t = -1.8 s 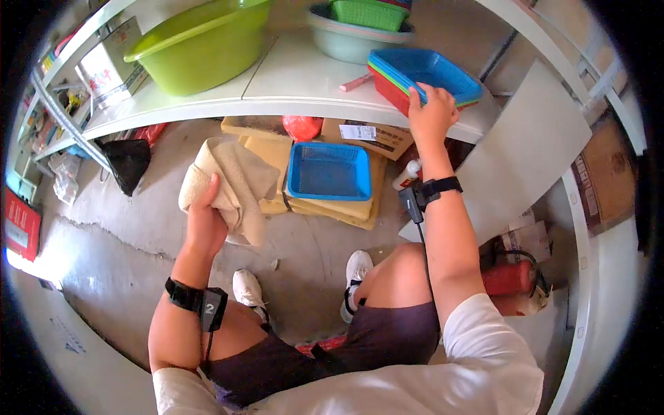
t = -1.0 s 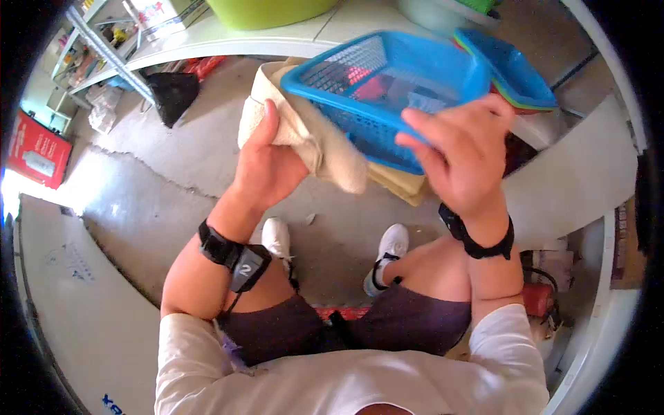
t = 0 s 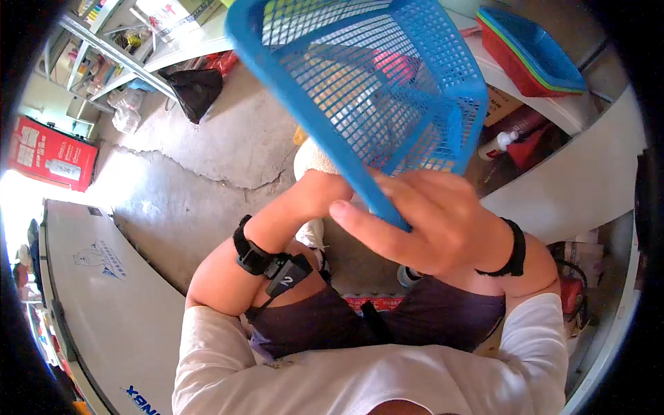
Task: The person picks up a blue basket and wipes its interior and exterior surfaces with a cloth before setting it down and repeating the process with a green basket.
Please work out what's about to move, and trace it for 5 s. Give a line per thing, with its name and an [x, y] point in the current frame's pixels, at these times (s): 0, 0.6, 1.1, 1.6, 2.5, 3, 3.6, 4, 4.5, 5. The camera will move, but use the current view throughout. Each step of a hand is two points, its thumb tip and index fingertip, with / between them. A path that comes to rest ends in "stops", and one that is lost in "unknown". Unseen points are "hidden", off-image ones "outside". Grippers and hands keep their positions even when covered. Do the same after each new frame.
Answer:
beige cloth: [334, 124] [327, 127] [331, 143] [348, 138] [331, 133] [327, 131] [268, 105] [263, 106] [276, 101] [292, 110]
blue plastic mesh basket: [368, 99] [360, 107] [409, 67] [318, 137] [325, 138] [337, 125] [367, 106] [368, 159] [377, 137] [390, 138]
left hand: [372, 181]/[382, 162] [370, 191]/[384, 176] [367, 166]/[373, 141] [275, 124]/[323, 111] [264, 125]/[306, 110] [296, 101]/[329, 93] [251, 118]/[273, 88] [279, 97]/[298, 83] [257, 96]/[277, 81] [312, 118]/[312, 106]
right hand: [387, 208]/[349, 198] [374, 259]/[349, 251] [396, 161]/[380, 137] [360, 285]/[344, 292] [365, 307]/[354, 303] [359, 260]/[343, 259] [374, 205]/[356, 206] [381, 266]/[365, 269] [386, 217]/[368, 211] [378, 189]/[364, 186]

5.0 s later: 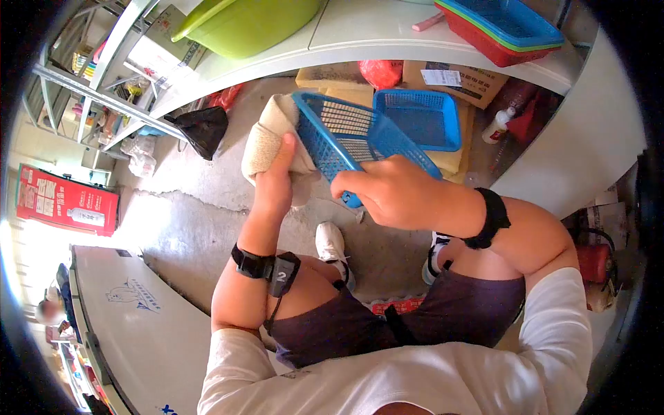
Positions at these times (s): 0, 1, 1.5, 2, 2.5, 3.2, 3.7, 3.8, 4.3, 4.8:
beige cloth: [276, 137] [272, 145] [284, 138] [290, 146] [292, 141] [290, 146] [257, 133] [278, 133] [318, 142] [286, 137]
blue plastic mesh basket: [358, 143] [372, 166] [364, 170] [387, 146] [378, 132] [370, 119] [354, 146] [363, 132] [400, 93] [369, 95]
left hand: [292, 141]/[293, 129] [307, 149]/[301, 140] [323, 146]/[310, 127] [319, 149]/[311, 132] [323, 151]/[317, 135] [317, 142]/[316, 131] [273, 125]/[280, 114] [300, 136]/[299, 121] [343, 180]/[340, 143] [299, 144]/[308, 128]
right hand: [358, 191]/[342, 191] [336, 255]/[313, 241] [374, 123]/[375, 107] [404, 95]/[411, 87] [409, 91]/[411, 90] [410, 91]/[407, 88] [392, 102]/[389, 91] [401, 94]/[399, 89] [430, 85]/[426, 82] [420, 79]/[417, 73]

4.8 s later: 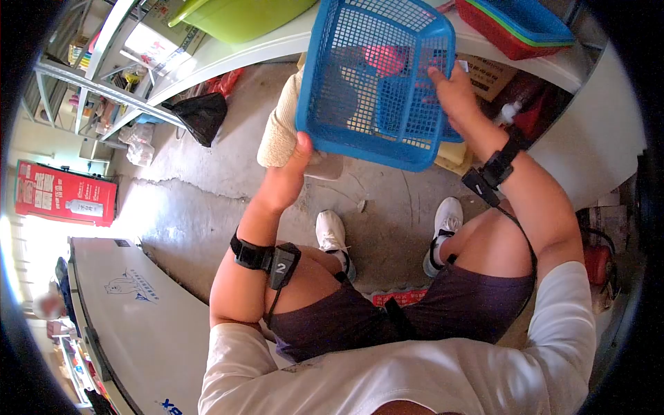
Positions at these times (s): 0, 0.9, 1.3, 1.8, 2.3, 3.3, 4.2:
beige cloth: [287, 122] [255, 124] [306, 134] [299, 160] [298, 160] [322, 165] [333, 183]
blue plastic mesh basket: [376, 81] [363, 138] [389, 95] [362, 73] [353, 61] [318, 47] [337, 54]
left hand: [302, 131]/[311, 114] [284, 117]/[270, 95] [344, 147]/[325, 100] [294, 112]/[295, 103] [330, 134]/[332, 120] [288, 106]/[300, 100] [353, 125]/[352, 106]
right hand: [429, 67]/[427, 61] [407, 95]/[404, 74] [433, 74]/[430, 67] [425, 73]/[420, 63] [422, 76]/[416, 61] [382, 95]/[377, 95] [399, 78]/[392, 67]

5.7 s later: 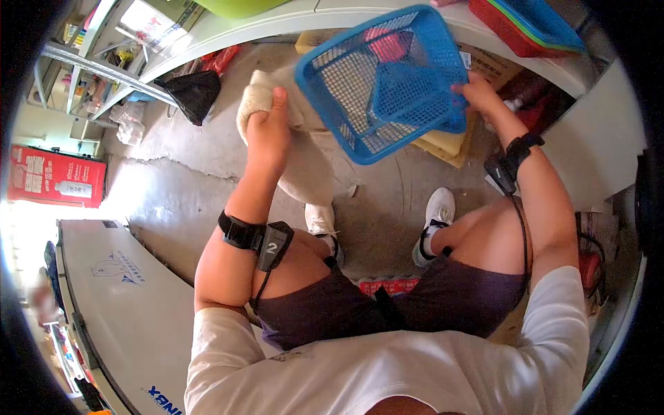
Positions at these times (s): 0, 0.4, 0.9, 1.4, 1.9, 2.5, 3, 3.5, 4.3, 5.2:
beige cloth: [290, 135] [287, 112] [290, 114] [366, 133] [367, 117] [353, 85] [346, 137] [317, 121] [373, 121] [351, 104]
blue plastic mesh basket: [384, 83] [406, 109] [424, 92] [442, 92] stops
left hand: [284, 87]/[286, 94] [270, 86]/[276, 91] [265, 86]/[278, 96] [333, 139]/[338, 107] [359, 164]/[372, 141] [383, 132]/[340, 46] [321, 96]/[333, 87] [229, 88]/[280, 62] [306, 104]/[319, 102] [277, 101]/[268, 87]
right hand: [452, 86]/[448, 79] [458, 116]/[454, 113] [464, 105]/[471, 101] [395, 95]/[390, 101] [376, 78]/[359, 61] [382, 66]/[368, 23] [386, 66]/[395, 18] [383, 89]/[367, 111] [432, 54]/[437, 35] [442, 76]/[438, 66]

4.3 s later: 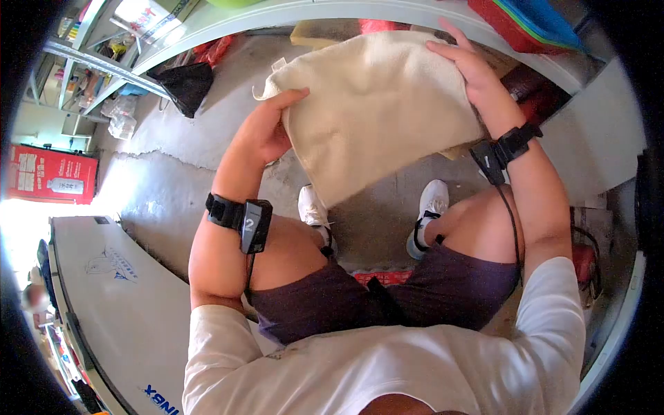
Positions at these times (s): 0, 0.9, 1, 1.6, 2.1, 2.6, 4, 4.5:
beige cloth: [371, 109] [349, 92] [350, 86] [339, 143] [383, 144] [379, 145] [364, 88] [362, 84]
blue plastic mesh basket: [537, 21] [537, 21] [537, 21] [537, 21] [537, 21] [537, 21] [533, 0] hidden
left hand: [305, 90]/[317, 89] [274, 87]/[265, 74] [271, 84]/[262, 76] [267, 80]/[260, 66] [354, 129]/[368, 109] [374, 133]/[363, 76] [338, 106]/[321, 79] [335, 101]/[317, 69]
right hand: [431, 45]/[436, 27] [440, 67]/[436, 58] [440, 58]/[438, 49] [421, 179]/[407, 176] [403, 110]/[385, 109] [369, 106]/[360, 73] [517, 14]/[524, 14] [560, 2]/[565, 2]

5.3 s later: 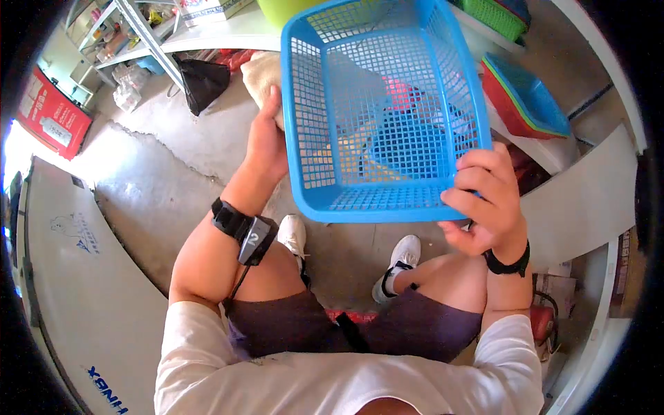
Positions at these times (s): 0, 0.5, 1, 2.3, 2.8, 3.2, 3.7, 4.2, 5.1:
beige cloth: [272, 83] [285, 81] [280, 79] [284, 84] [329, 122] [367, 167] [405, 200] [338, 128] [335, 100]
blue plastic mesh basket: [384, 109] [389, 132] [388, 127] [381, 138] [426, 118] [443, 99] [434, 89] [446, 95] [406, 82]
left hand: [279, 89]/[314, 88] [319, 112]/[298, 86] [293, 93]/[287, 85] [281, 88]/[280, 79] [340, 122]/[340, 106] [354, 124]/[367, 123] [397, 158]/[396, 148] [325, 100]/[333, 90] [336, 125]/[323, 100]
right hand: [446, 221]/[456, 201] [439, 177]/[448, 135] [445, 155]/[461, 98] [448, 152]/[451, 103] [476, 136]/[495, 94] [487, 131]/[519, 103] [475, 125]/[516, 97] [484, 128]/[523, 103] [498, 110]/[517, 92]

